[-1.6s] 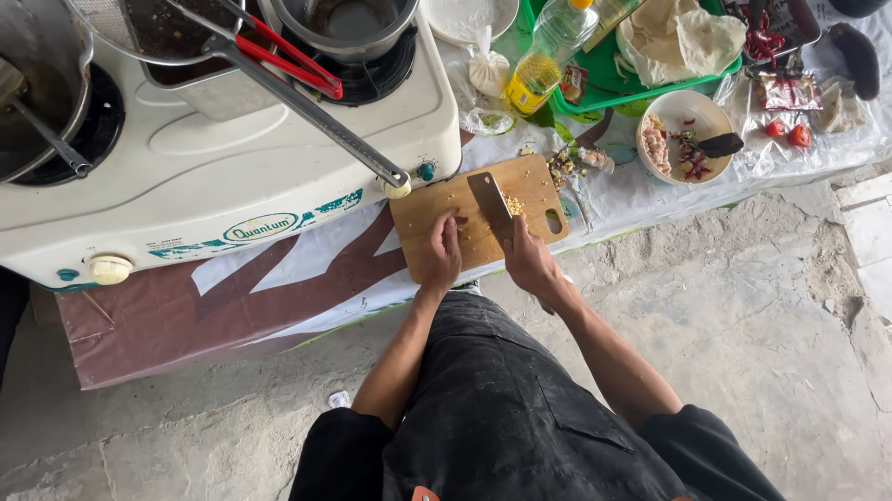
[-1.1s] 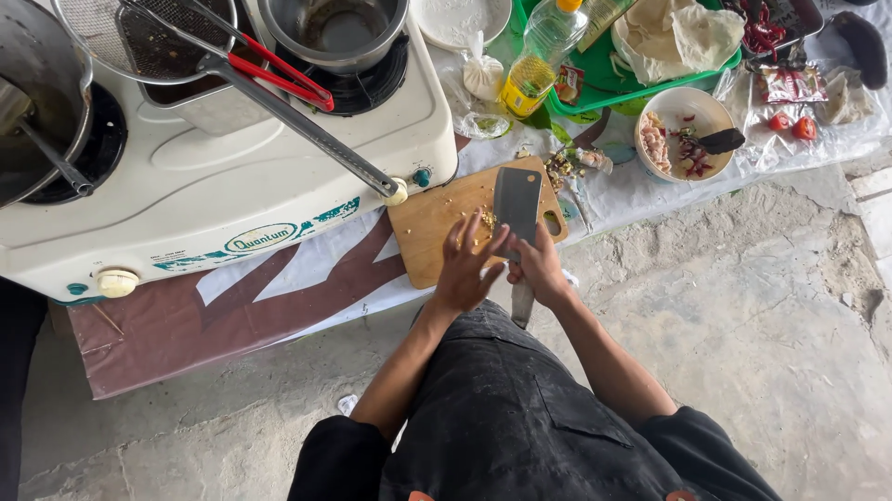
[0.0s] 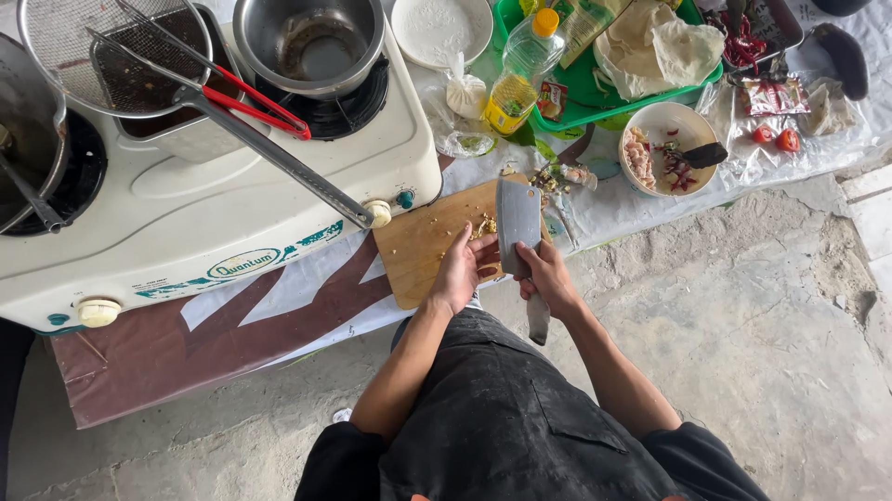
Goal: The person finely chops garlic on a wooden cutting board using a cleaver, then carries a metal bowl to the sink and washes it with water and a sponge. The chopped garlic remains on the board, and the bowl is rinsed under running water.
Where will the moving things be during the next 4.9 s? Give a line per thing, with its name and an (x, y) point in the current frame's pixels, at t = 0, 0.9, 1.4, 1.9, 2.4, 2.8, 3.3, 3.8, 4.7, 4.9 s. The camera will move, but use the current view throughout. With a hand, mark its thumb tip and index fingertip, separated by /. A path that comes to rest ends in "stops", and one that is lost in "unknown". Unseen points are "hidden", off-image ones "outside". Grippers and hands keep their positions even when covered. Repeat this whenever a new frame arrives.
steel cleaver: (521, 237) (540, 215) (519, 201) (523, 210) (527, 220) (530, 227) (530, 227) hidden hidden hidden
stainless steel bowl: (309, 36) (309, 36) (309, 36) (309, 36) (398, 39) (483, 229) (316, 446) outside outside outside
left hand: (465, 225)/(502, 236) (482, 227)/(487, 225) (455, 233)/(454, 238) (416, 270)/(419, 262) (411, 296)/(402, 287) (396, 327)/(412, 314) (242, 452)/(261, 447) outside outside outside
right hand: (521, 242)/(519, 255) (550, 237)/(548, 218) (521, 236)/(526, 218) (383, 61)/(382, 67) (455, 86)/(455, 83) (565, 262)/(538, 246) (422, 382)/(388, 388) outside outside outside

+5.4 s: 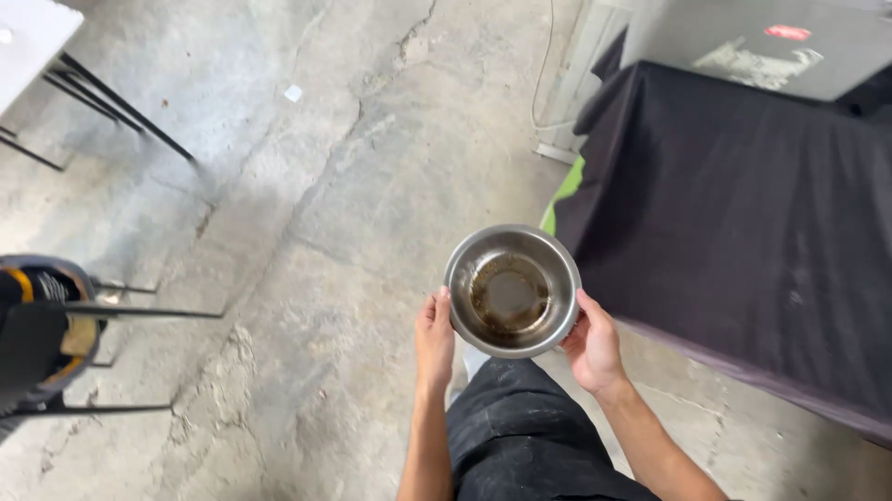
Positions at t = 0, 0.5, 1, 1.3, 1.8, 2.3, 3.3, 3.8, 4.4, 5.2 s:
stainless steel bowl: (511, 291) (429, 65) outside outside outside outside outside outside outside outside
left hand: (442, 290)/(460, 302) (364, 88)/(393, 93) outside outside outside outside outside outside outside outside
right hand: (583, 292)/(562, 295) (488, 57)/(473, 65) outside outside outside outside outside outside outside outside

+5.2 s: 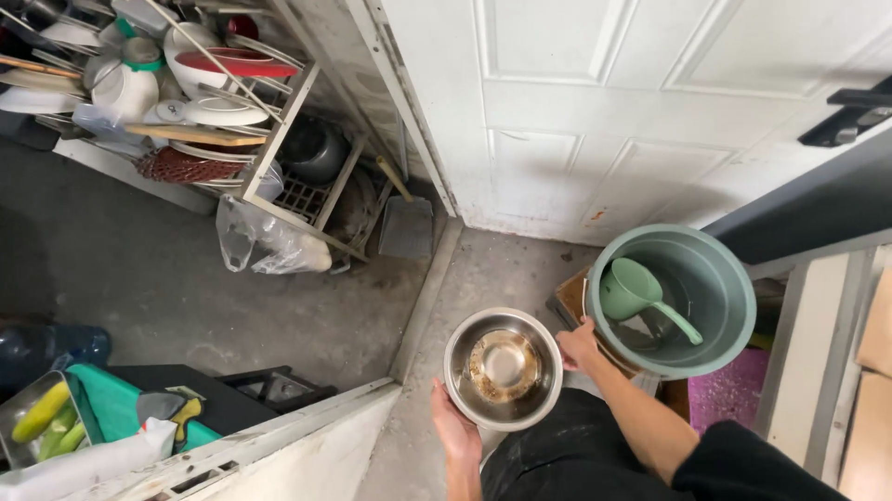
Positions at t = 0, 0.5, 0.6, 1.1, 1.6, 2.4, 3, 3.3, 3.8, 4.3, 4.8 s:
stainless steel bowl: (503, 369) (501, 336) (491, 338) (386, 346) (258, 325) (6, 334) outside outside outside outside outside
gray-green plastic bucket: (669, 301) (669, 299) (674, 299) (611, 305) (399, 306) (156, 289) (23, 234) outside outside outside outside
left hand: (434, 384)/(457, 366) (433, 358)/(456, 344) (421, 359)/(446, 352) (336, 391)/(351, 367) (211, 387)/(225, 362) outside outside outside outside outside outside
right hand: (560, 339)/(586, 318) (643, 330)/(654, 331) (652, 329)/(664, 334) (576, 288)/(588, 293) (361, 298)/(370, 302) (74, 268)/(96, 258) outside outside outside outside outside

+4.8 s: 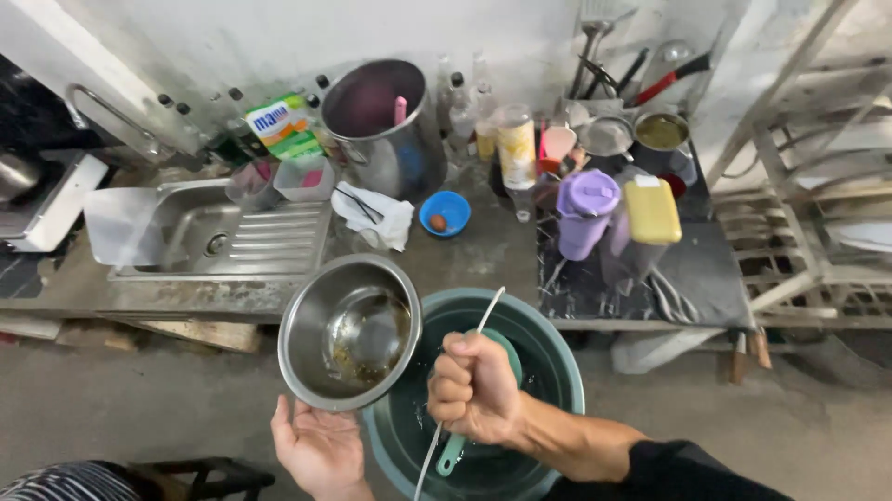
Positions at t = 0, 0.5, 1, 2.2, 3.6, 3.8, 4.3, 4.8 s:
stainless steel bowl: (350, 331) (185, 305) (118, 254) (165, 193) (173, 227) (181, 233) (187, 241) (198, 238)
gray-green plastic bucket: (474, 398) (229, 360) (130, 322) (170, 178) (163, 173) stops
thin pale pink scouring sponge: hidden (248, 180) (248, 180) (248, 180) (243, 168) (205, 140) (192, 243) (196, 217)
left hand: (277, 401)/(308, 375) (98, 364)/(140, 342) (39, 287)/(69, 272) (119, 190)/(143, 189) (152, 217)/(156, 231) (162, 223)/(168, 236) (171, 226)/(171, 243) (166, 231)/(185, 241)
right hand: (452, 345)/(478, 367) (222, 305)/(251, 327) (137, 260)/(156, 287) (166, 134)/(175, 157) (244, 168)/(253, 162) (205, 149)/(211, 142) (189, 251)/(194, 250) (193, 218)/(209, 212)

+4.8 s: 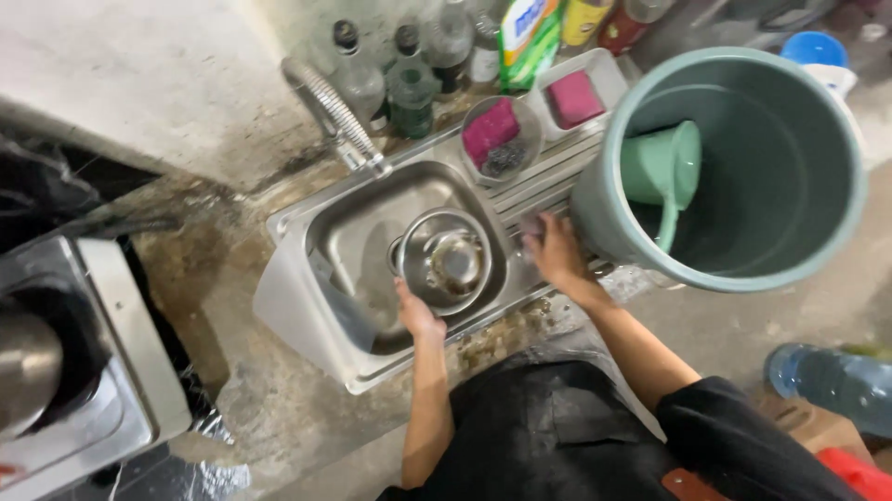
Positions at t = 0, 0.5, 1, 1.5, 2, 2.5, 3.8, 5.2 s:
stainless steel bowl: (445, 262) (454, 252) (447, 253) (435, 247) (419, 258) (392, 254) (462, 300) (523, 322)
light green water dipper: (662, 167) (669, 168) (682, 161) (698, 115) (461, 218) (446, 200) (690, 195) (690, 195)
thin pale pink scouring sponge: (531, 231) (528, 244) (528, 244) (528, 244) (528, 244) (528, 244) (523, 246) (532, 306)
left hand: (395, 280)/(412, 276) (417, 273)/(437, 261) (394, 276)/(412, 267) (383, 267)/(399, 268) (375, 271)/(392, 276) (398, 277)/(392, 272) (430, 325)/(428, 324) (477, 293)/(472, 309)
right hand: (525, 234)/(536, 213) (659, 204)/(683, 242) (694, 198)/(695, 207) (742, 248)/(732, 242) (493, 286)/(495, 262) (469, 280)/(473, 265) (533, 265)/(532, 224) (506, 345)/(508, 338)

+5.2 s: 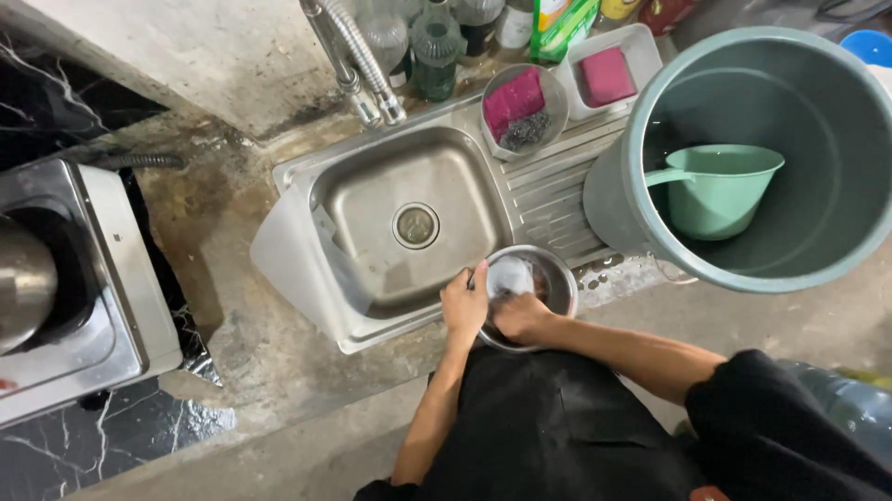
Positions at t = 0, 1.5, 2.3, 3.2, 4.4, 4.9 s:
stainless steel bowl: (525, 298) (526, 296) (527, 295) (521, 294) (475, 238) (448, 245)
thin pale pink scouring sponge: (535, 285) (526, 284) (533, 304) (493, 283) (514, 203) (505, 217)
left hand: (483, 263)/(476, 279) (473, 266)/(477, 276) (473, 262)/(477, 279) (475, 267)/(470, 285) (495, 289)/(478, 295) (381, 259)/(408, 240)
right hand: (504, 320)/(506, 314) (521, 296)/(532, 283) (525, 306)/(528, 304) (495, 297)/(492, 289) (509, 197)/(490, 206) (512, 188)/(496, 196)

